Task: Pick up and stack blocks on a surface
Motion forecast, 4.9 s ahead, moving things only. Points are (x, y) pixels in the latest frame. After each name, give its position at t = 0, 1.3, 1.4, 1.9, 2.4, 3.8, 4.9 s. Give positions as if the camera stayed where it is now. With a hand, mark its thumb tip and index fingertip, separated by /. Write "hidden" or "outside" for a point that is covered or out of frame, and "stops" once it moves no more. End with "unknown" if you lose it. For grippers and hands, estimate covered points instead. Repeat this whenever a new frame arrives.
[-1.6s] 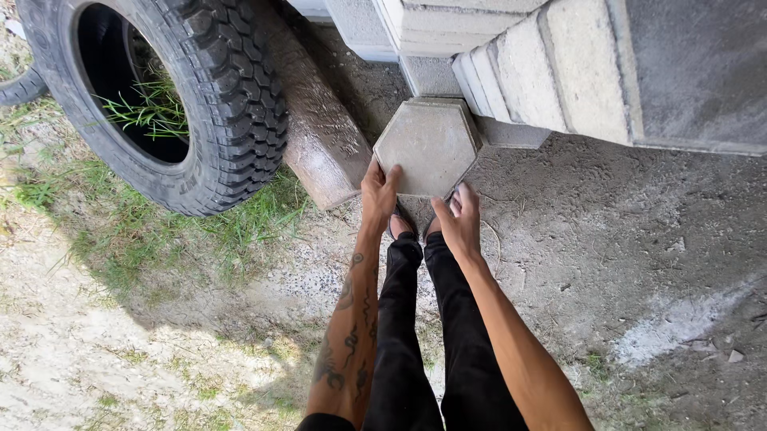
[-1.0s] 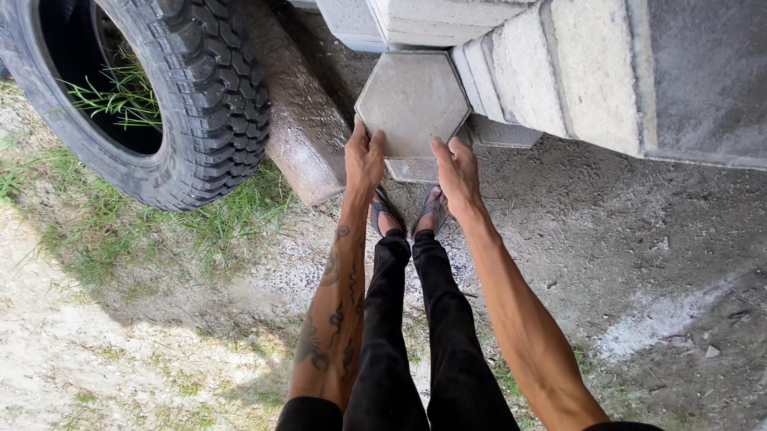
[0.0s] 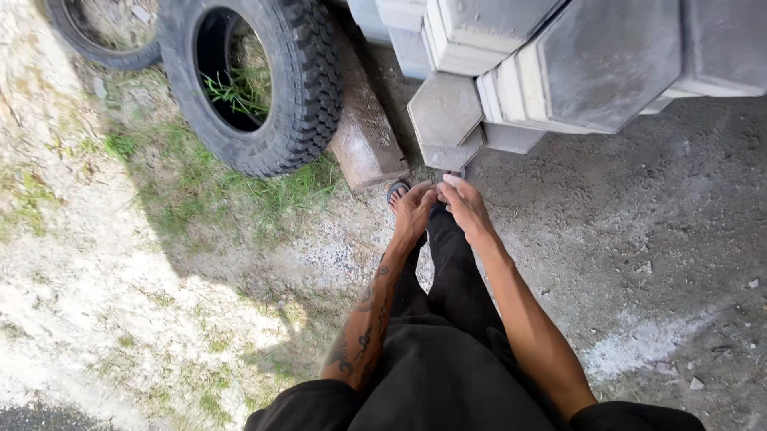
gray hexagonal concrete paver: hidden hidden hidden hidden hidden (460, 172) (447, 138)

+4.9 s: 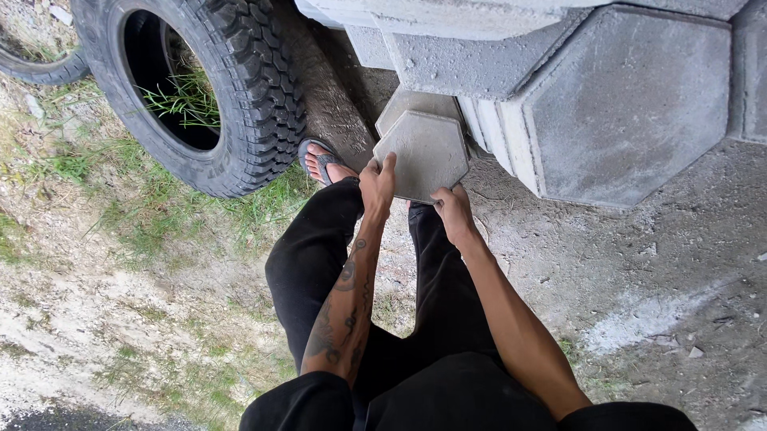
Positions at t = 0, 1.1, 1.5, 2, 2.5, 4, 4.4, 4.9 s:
gray hexagonal concrete paver: (421, 156) (424, 132) (418, 118) stops
gray hexagonal concrete paver: hidden hidden hidden hidden hidden (340, 297) (393, 277) (420, 172)
left hand: (392, 156)/(389, 172) (403, 151)/(381, 139) (379, 180)/(363, 149) unknown
right hand: (432, 191)/(436, 182) (445, 159)/(464, 153) (422, 231)/(428, 199) unknown

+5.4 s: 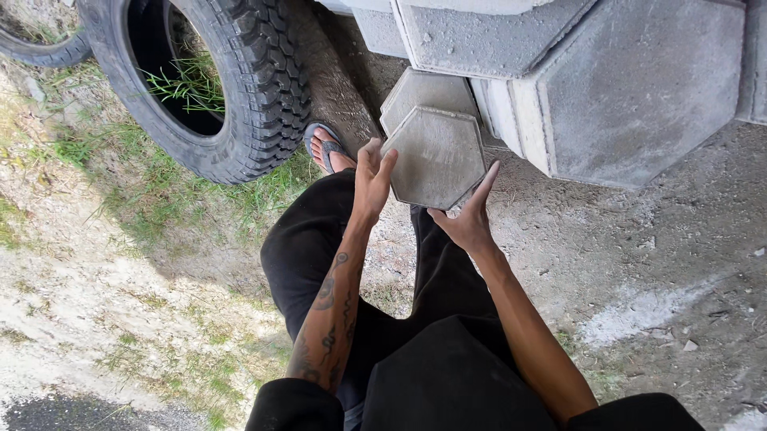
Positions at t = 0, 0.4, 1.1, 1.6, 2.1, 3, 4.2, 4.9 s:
gray hexagonal concrete paver: (434, 157) (432, 151) (431, 126) stops
gray hexagonal concrete paver: hidden hidden hidden hidden outside outside (417, 237) (437, 163)
left hand: (393, 152)/(379, 142) (402, 153)/(396, 162) (409, 136)/(398, 145) (373, 105)/(349, 70) unknown
right hand: (431, 212)/(499, 160) (457, 172)/(470, 163) (473, 149)/(477, 142) (439, 218)/(446, 187) outside unknown

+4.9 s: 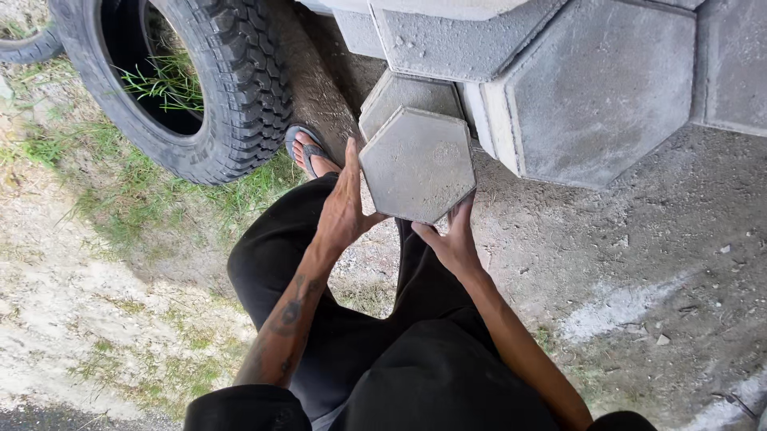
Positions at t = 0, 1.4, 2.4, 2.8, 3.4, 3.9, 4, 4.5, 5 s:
gray hexagonal concrete paver: (416, 164) (415, 145) (410, 126) stops
gray hexagonal concrete paver: hidden hidden outside outside outside (382, 77) (302, 152) (260, 203) (404, 198)
left hand: (387, 216)/(352, 142) (393, 208)/(359, 153) outside outside (417, 126)/outside (358, 236)/(186, 59) (306, 290)/(161, 160) (265, 237)/(229, 221) (378, 273)/(333, 162)
right hand: (410, 224)/(469, 177) (445, 184)/(452, 175) (603, 89)/outside (474, 155)/outside (494, 130)/outside (436, 235)/(572, 25) (383, 279)/(452, 87) (276, 224)/(305, 134) (412, 276)/(488, 194)

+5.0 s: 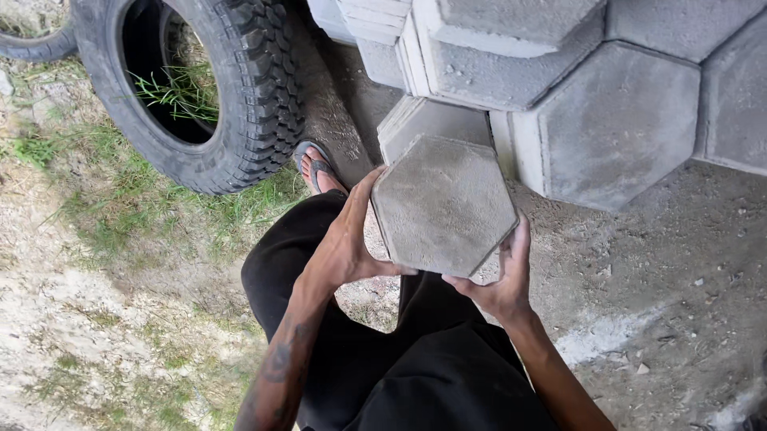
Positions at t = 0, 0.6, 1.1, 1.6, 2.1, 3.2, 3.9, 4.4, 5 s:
gray hexagonal concrete paver: (445, 205) (453, 195) (456, 191) (452, 158) (452, 165) (497, 186) stops
gray hexagonal concrete paver: hidden hidden hidden hidden hidden outside (536, 57) (459, 209) (452, 202)
left hand: (414, 274)/(381, 167) (415, 243)/(392, 188) (416, 241)/(393, 190) (420, 214)/(386, 164) (425, 224)/(384, 164) (456, 92)/(438, 49) (460, 166)/outside (414, 276)/(379, 173) (417, 259)/(374, 180)
right hand: (442, 281)/(518, 206) (445, 261)/(498, 216) (467, 253)/(500, 205) (472, 210)/(500, 177) (453, 222)/(499, 184) (482, 155)/(664, 38) (504, 186)/(682, 70) (451, 285)/(531, 220) (444, 273)/(472, 251)

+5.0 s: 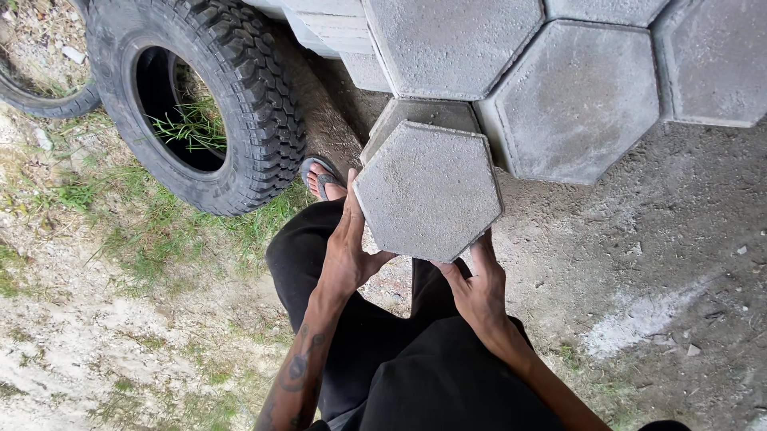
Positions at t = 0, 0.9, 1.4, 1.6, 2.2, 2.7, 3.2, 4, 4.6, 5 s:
gray hexagonal concrete paver: (428, 190) (437, 166) stops
left hand: (407, 250)/(353, 180) (418, 223)/(359, 169) (410, 333)/(391, 294) (384, 356)/(381, 354) outside/(452, 414) outside outside/(671, 426) (708, 218)/(689, 236) outside unknown
right hand: (433, 259)/(459, 236) (446, 237)/(466, 209) (425, 321)/(448, 276) (408, 345)/(407, 324) outside outside outside outside outside unknown

